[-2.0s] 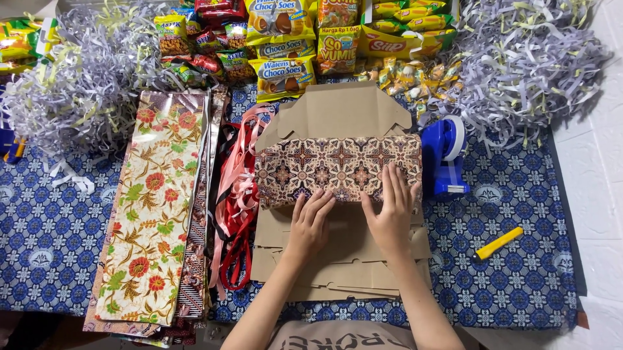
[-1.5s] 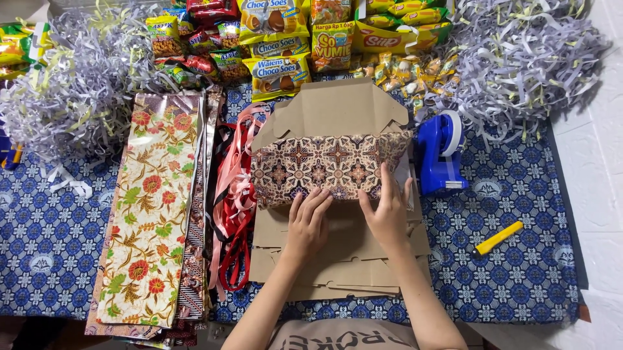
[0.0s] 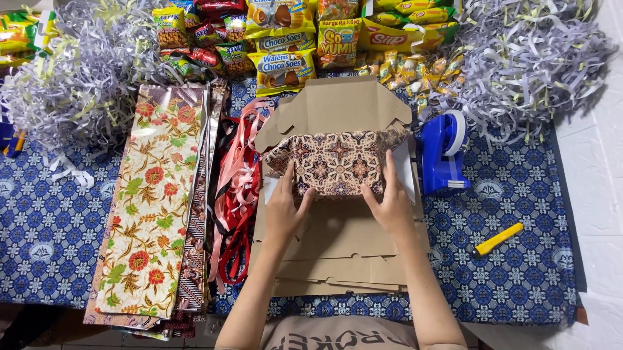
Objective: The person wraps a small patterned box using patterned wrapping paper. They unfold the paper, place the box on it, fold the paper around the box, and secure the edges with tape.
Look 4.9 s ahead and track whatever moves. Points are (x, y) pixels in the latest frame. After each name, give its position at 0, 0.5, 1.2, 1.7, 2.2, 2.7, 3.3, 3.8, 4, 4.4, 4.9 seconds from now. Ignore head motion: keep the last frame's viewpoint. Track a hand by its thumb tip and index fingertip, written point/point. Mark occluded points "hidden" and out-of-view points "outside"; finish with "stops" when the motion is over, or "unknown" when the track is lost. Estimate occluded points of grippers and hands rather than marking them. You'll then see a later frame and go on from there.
left hand: (315, 189)/(292, 160) (317, 202)/(302, 166) (310, 200)/(312, 179) (313, 198)/(313, 177) (329, 189)/(321, 182) (345, 189)/(338, 172) stops
right hand: (361, 186)/(389, 150) (365, 201)/(385, 153) (373, 195)/(356, 169) (378, 186)/(356, 161) (379, 188)/(358, 160) (377, 189)/(357, 157) (454, 166)/(477, 151) (455, 172)/(453, 177) (458, 169)/(455, 174) (459, 175)/(458, 181) (457, 196)/(455, 199)

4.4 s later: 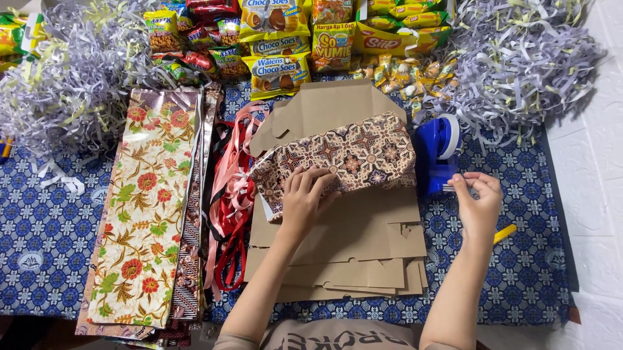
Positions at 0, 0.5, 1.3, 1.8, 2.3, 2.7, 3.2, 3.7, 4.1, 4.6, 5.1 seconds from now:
piece of clear tape: hidden (453, 195) (454, 196) (447, 196) (381, 196) (365, 198) (345, 190) (342, 186) (343, 185) (341, 183) hidden
right hand: (454, 177)/(453, 182) (453, 196)/(450, 200) (460, 193)/(455, 200) (452, 194)/(443, 194) (383, 202)/(381, 195) (365, 198)/(367, 199) (347, 191)/(351, 191) (344, 187)/(350, 186) (346, 191)/(353, 184) (347, 193)/(342, 182) (349, 193)/(341, 184)

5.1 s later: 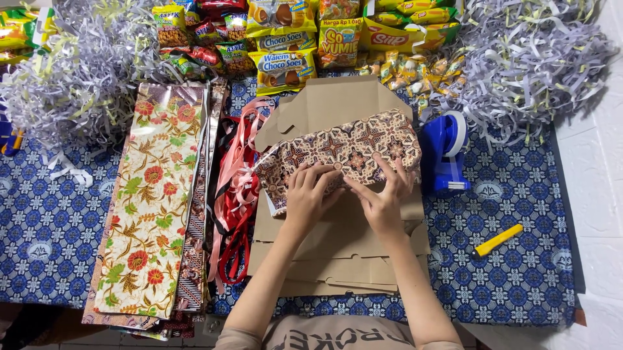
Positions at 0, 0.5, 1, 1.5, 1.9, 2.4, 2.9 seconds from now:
right hand: (352, 190)/(345, 181) (352, 194)/(344, 181) (342, 170)/(338, 150) (333, 158)/(331, 138) stops

